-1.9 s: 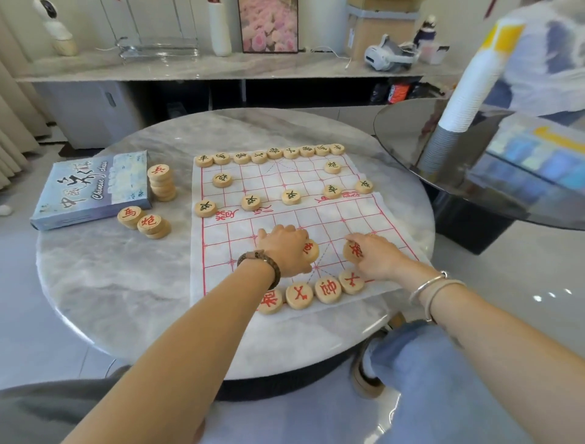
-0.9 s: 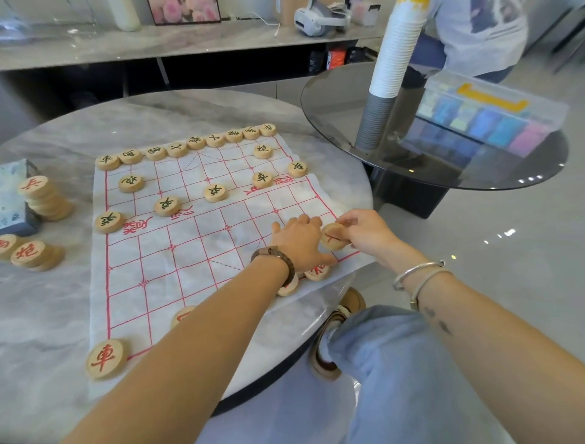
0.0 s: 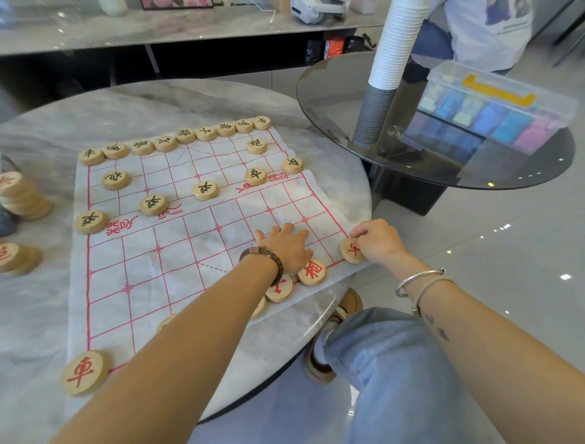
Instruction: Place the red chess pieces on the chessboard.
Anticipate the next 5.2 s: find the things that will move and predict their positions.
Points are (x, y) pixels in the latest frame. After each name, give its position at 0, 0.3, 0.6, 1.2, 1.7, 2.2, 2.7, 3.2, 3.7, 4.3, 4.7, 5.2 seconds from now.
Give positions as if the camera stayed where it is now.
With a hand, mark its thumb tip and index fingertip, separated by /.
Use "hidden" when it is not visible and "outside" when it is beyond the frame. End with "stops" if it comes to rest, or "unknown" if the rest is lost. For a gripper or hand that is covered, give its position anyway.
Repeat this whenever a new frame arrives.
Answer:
red horse chess piece: outside outside outside outside (2, 248) hidden hidden hidden (129, 314) (136, 350) stops
red horse chess piece: hidden hidden hidden hidden hidden hidden (51, 272) (118, 300) (132, 291) (166, 274) (215, 247) (332, 244)
red cannon chess piece: (5, 255) (5, 255) (5, 255) (5, 255) (25, 248) stops
left hand: (313, 247)/(306, 230) (306, 239)/(301, 220) (240, 220)/(242, 207) outside outside outside (83, 283)/(73, 252) (141, 312)/(134, 295) (139, 328)/(136, 296) (166, 347)/(160, 285) (237, 245)/(215, 229) (321, 261)/(305, 236)
right hand: (356, 234)/(351, 238) (355, 220)/(350, 221) (275, 206)/(267, 199) (11, 266)/(23, 227) (18, 261)/(19, 237) (33, 254)/(34, 220) (58, 279)/(44, 276) (107, 299)/(122, 275) (141, 283)/(139, 271) (180, 262)/(177, 253) (225, 242)/(224, 234) (332, 231)/(325, 227)

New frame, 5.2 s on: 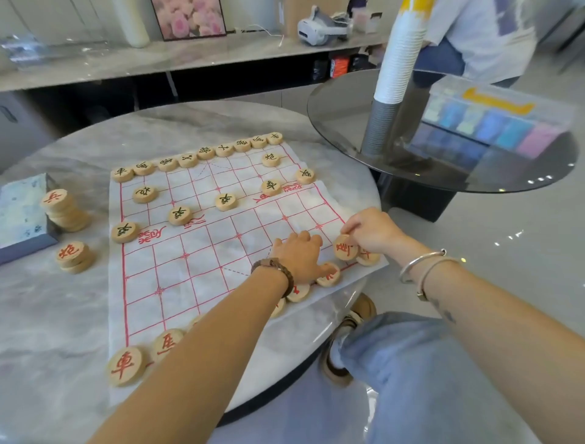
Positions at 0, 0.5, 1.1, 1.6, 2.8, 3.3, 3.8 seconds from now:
red horse chess piece: (346, 246) (345, 259) stops
red cannon chess piece: (71, 253) (71, 253) (71, 253) (71, 253) (96, 240) (153, 277) (241, 229)
red cannon chess piece: (79, 263) (79, 263) (79, 263) (79, 263) (103, 255) hidden hidden
left hand: (335, 263)/(319, 241) (330, 270)/(321, 257) (326, 269)/(319, 250) (283, 238)/(281, 223) (97, 257)/(83, 224) (143, 284)/(148, 256) (186, 240)/(193, 221)
right hand: (345, 235)/(338, 232) (342, 244)/(334, 245) (365, 248)/(368, 250) (301, 224)/(293, 220) (89, 259)/(93, 227) (143, 291)/(154, 266) (236, 241)/(238, 212)

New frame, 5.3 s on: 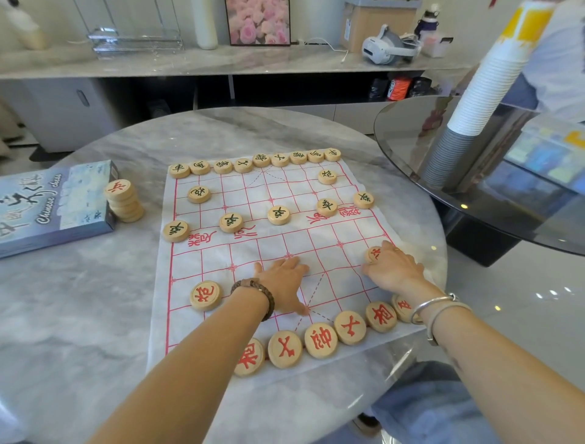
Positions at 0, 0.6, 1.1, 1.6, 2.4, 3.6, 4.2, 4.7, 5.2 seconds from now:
red soldier chess piece: (118, 189) (118, 189) (118, 189) (125, 185) (169, 225) (227, 223) (259, 210) (290, 221) (331, 217)
left hand: (310, 310)/(310, 264) (197, 229)/(194, 208) (123, 206)/(111, 159) (120, 207)/(124, 170) (176, 242)/(175, 214) (219, 236)/(220, 206) (216, 230)/(230, 211) (226, 236)/(242, 227) (263, 229)/(276, 223)
right hand: (364, 263)/(382, 244) (232, 225)/(248, 209) (128, 218)/(153, 186) (127, 219)/(139, 201) (164, 260)/(176, 241) (225, 247)/(239, 227) (242, 226)/(262, 207) (274, 235)/(294, 217) (317, 227)/(341, 213)

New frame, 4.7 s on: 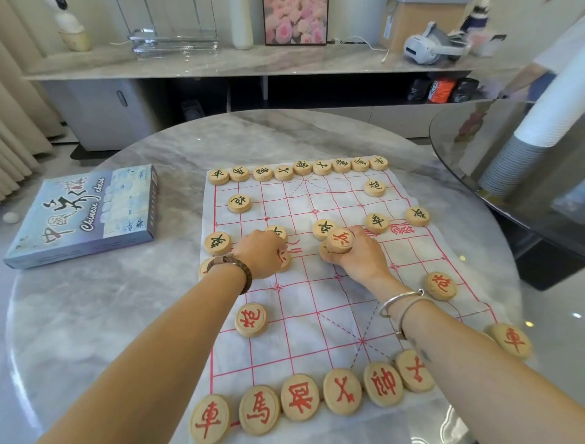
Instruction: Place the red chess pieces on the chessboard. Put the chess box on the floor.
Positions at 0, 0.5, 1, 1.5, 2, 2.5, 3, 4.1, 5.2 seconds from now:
red soldier chess piece: (339, 239) (383, 235) (417, 226) (432, 237) (427, 235) stops
blue Chinese chess box: (86, 213) (86, 213) (86, 213) (86, 213) (86, 213) (86, 213) (86, 213) (120, 216) (349, 202)
left hand: (271, 252)/(286, 242) (311, 247)/(324, 239) (345, 241)/(352, 229) (362, 245)/(370, 230) (349, 241)/(358, 227) (345, 241)/(352, 225) (257, 266)/(266, 244) (49, 236)/(22, 245) (271, 189)/(265, 209)
right hand: (321, 253)/(341, 232) (366, 246)/(393, 230) (403, 231)/(424, 223) (427, 234)/(440, 235) (424, 233)/(438, 232) (437, 224)/(438, 215) (324, 258)/(315, 255) (129, 217)/(135, 222) (439, 207)/(415, 218)

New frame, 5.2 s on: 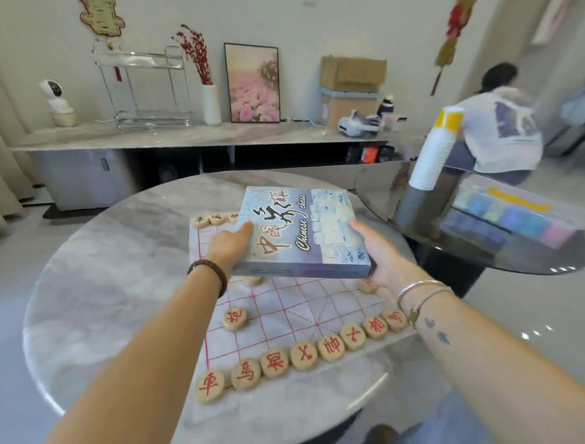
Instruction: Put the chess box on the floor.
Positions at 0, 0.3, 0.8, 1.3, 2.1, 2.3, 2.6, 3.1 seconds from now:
blue Chinese chess box: (300, 230) (347, 237) (414, 272) (514, 354) (446, 405) (428, 410) (417, 408) (419, 402)
left hand: (248, 219)/(243, 234) (307, 222)/(301, 239) (378, 259)/(374, 267) (481, 343)/(471, 342) (444, 398)/(443, 388) (424, 402)/(428, 393) (413, 408)/(416, 395) (425, 402)/(421, 389)
right hand: (346, 222)/(337, 232) (401, 239)/(393, 242) (486, 267)/(467, 282) outside/(580, 382) (509, 404)/(495, 425) (483, 403)/(472, 423) (467, 402)/(458, 419) (445, 421)/(448, 412)

